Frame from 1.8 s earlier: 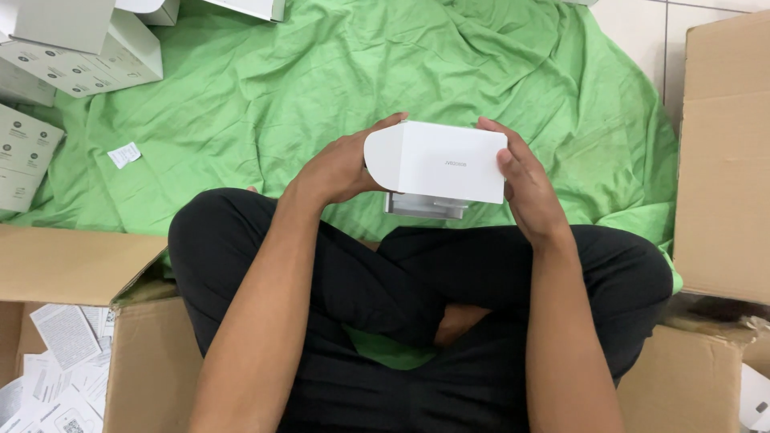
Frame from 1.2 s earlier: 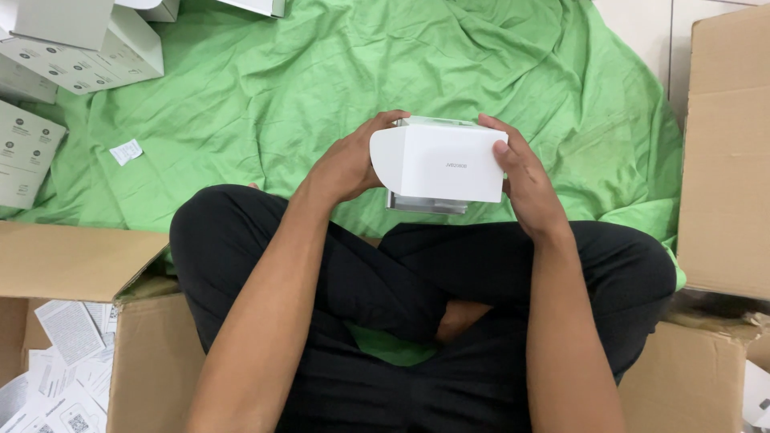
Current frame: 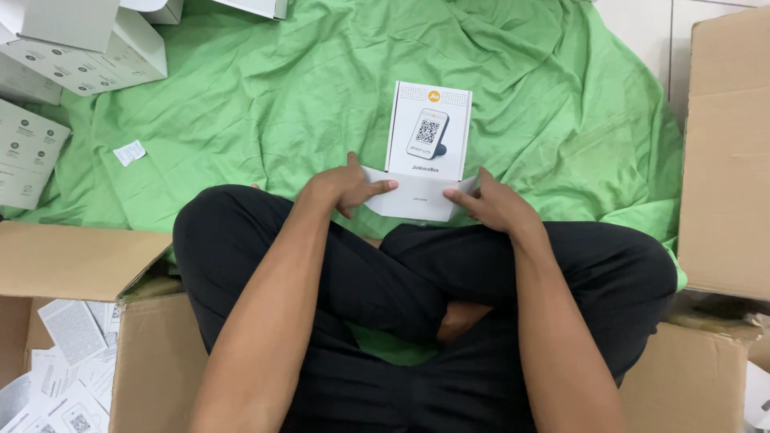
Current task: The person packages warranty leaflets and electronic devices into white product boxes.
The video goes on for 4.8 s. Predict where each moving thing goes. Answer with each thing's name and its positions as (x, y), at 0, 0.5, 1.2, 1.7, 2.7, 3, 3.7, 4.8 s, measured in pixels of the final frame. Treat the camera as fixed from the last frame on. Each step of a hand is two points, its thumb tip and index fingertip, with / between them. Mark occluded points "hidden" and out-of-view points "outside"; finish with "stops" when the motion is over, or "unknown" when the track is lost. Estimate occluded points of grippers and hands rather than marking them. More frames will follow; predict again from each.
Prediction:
white JioVoiceBox product box: (426, 150) (430, 143) (429, 142) (431, 144) (439, 119) (432, 120) (425, 140) (382, 61)
left hand: (399, 186)/(342, 154) (401, 159)/(362, 159) (411, 166)/(400, 192) (411, 169)/(394, 191) (408, 152)/(390, 125) (397, 161)/(385, 130) (405, 178)/(393, 182) (355, 93)/(345, 80)
right hand: (444, 194)/(483, 170) (459, 169)/(453, 202) (461, 165)/(453, 174) (461, 166)/(455, 173) (479, 144)/(484, 147) (458, 160)/(478, 139) (444, 179)/(452, 154) (411, 189)/(427, 182)

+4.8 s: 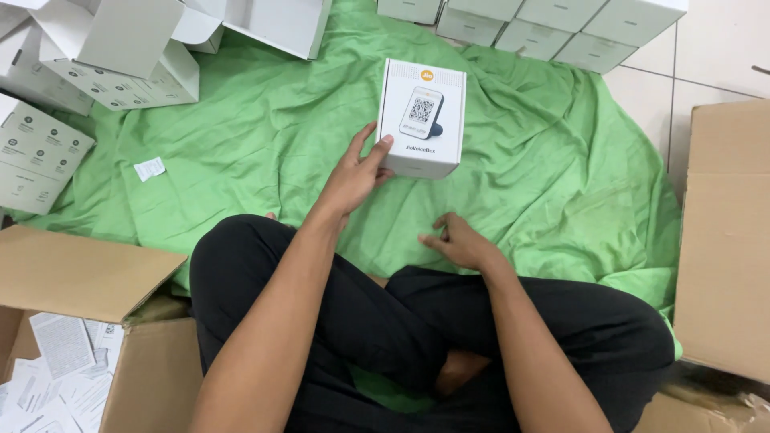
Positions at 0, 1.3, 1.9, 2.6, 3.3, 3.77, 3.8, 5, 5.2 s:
white JioVoiceBox product box: (421, 117) outside outside stops
white JioVoiceBox product box: (114, 34) (114, 34) (114, 34) (114, 34) (146, 29) (115, 44) (105, 44) (423, 114) (462, 143)
left hand: (389, 139)/(376, 124) outside (423, 139)/(400, 126) (347, 182)/(324, 146) (62, 54)/(73, 70) outside/(65, 39) outside/(48, 35) (372, 205)/(336, 138) (422, 213)/(393, 154)
right hand: (426, 230)/(440, 223) (404, 249)/(428, 225) (405, 251)/(428, 224) (396, 219)/(406, 183) (290, 282)/(286, 250) (296, 277)/(292, 251) (296, 277)/(292, 251) (485, 212)/(456, 187) (514, 208)/(488, 183)

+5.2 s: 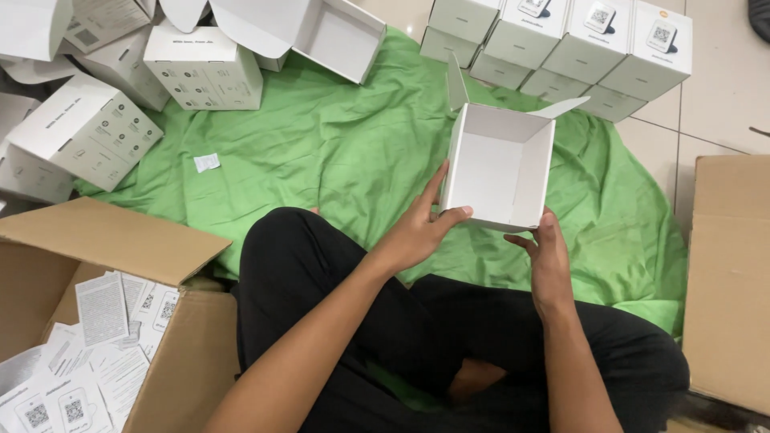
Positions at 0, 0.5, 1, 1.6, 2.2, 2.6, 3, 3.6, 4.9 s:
white JioVoiceBox product box: (499, 165) (467, 221) (466, 223) (466, 220) stops
Jio logo warranty leaflet: (102, 310) (102, 310) (102, 310) (102, 310) (102, 310) (102, 310) (102, 310) (102, 310) (210, 238)
left hand: (469, 211)/(444, 163) (436, 235)/(428, 217) (435, 229)/(430, 219) (436, 224)/(431, 219) (445, 213)/(425, 183) (303, 229)/(280, 181) (72, 364)/(37, 324) (84, 351)/(35, 353) (61, 358)/(27, 348)
right hand: (550, 216)/(523, 198) (495, 250)/(490, 250) (494, 251)/(493, 242) (493, 249)/(487, 242) (496, 229)/(505, 202) (391, 217)/(390, 177) (196, 280)/(171, 243) (107, 347)/(73, 330) (145, 307)/(144, 269)

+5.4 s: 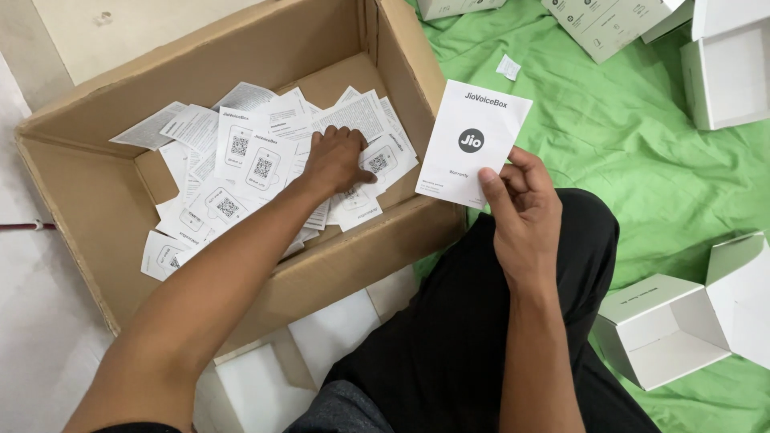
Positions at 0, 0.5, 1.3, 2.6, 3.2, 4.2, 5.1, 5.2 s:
Jio logo warranty leaflet: (473, 143) (483, 151) (605, 276) (670, 355) stops
QR code leaflet: (383, 160) (375, 130) (616, 263) (669, 348) stops
left hand: (376, 184)/(363, 149) (366, 145)/(364, 136) (664, 283)/(645, 245) (709, 362)/(717, 341) (760, 411)/(769, 387) outside outside outside
right hand: (486, 175)/(493, 149) (504, 179)/(514, 154) (674, 318)/(680, 296) (721, 425)/(738, 419) outside outside outside outside

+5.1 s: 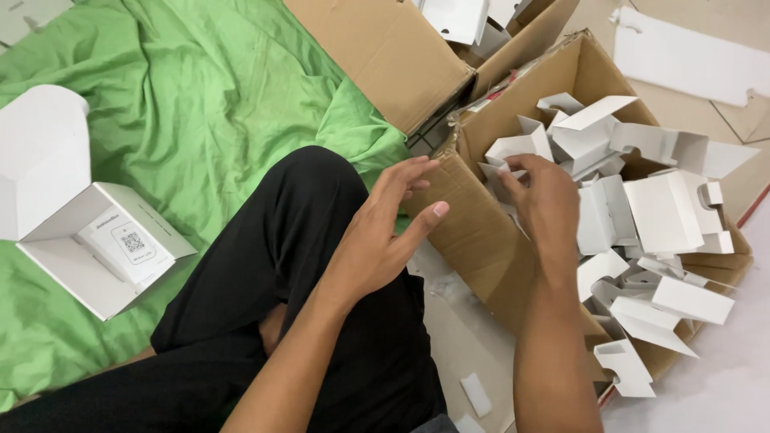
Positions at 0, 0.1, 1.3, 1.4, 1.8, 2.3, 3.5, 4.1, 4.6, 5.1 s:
folded white cardboard cradle insert: (517, 156) (525, 163) (155, 232) (78, 255) outside (17, 282) (68, 266) stops
left hand: (443, 209)/(434, 164) (440, 208)/(430, 163) (120, 266)/(114, 207) (47, 287)/(48, 232) outside outside (67, 306)/(59, 288) (54, 280)/(19, 257) (187, 177)/(154, 134) (350, 111)/(328, 53)
right hand: (498, 175)/(509, 163) (520, 168)/(534, 157) (261, 191)/(264, 150) (190, 236)/(183, 175) (59, 315)/(26, 282) (74, 294)/(58, 272) (120, 277)/(90, 269) (54, 239)/(43, 206) (190, 133)/(189, 83) (369, 55)/(384, 16)

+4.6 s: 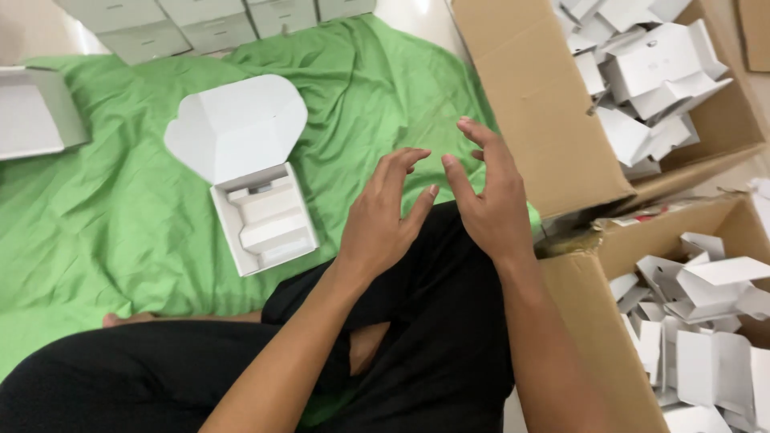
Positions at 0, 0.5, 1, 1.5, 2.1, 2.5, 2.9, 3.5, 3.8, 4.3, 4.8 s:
flat white cardboard insert with printed icons: (656, 63) (656, 63) (656, 63) (656, 63) (657, 55) (563, 85) (385, 174) (218, 212) (195, 226) (195, 215) (207, 226)
left hand: (434, 190)/(426, 152) (566, 179)/(568, 131) (575, 186)/(562, 132) (567, 180)/(547, 126) (568, 167)/(542, 113) (425, 117)/(450, 109) (335, 154)/(345, 149) (177, 225)/(201, 215) (167, 240)/(191, 247) (140, 236)/(157, 226) (174, 243)/(165, 220)
right hand: (448, 159)/(464, 124) (591, 140)/(615, 115) (590, 108)/(595, 98) (580, 115)/(592, 102) (619, 98)/(630, 81) (541, 182)/(557, 160) (432, 226)/(457, 215) (274, 210)/(287, 157) (245, 230)/(251, 170) (251, 223)/(253, 160) (258, 208)/(257, 161)

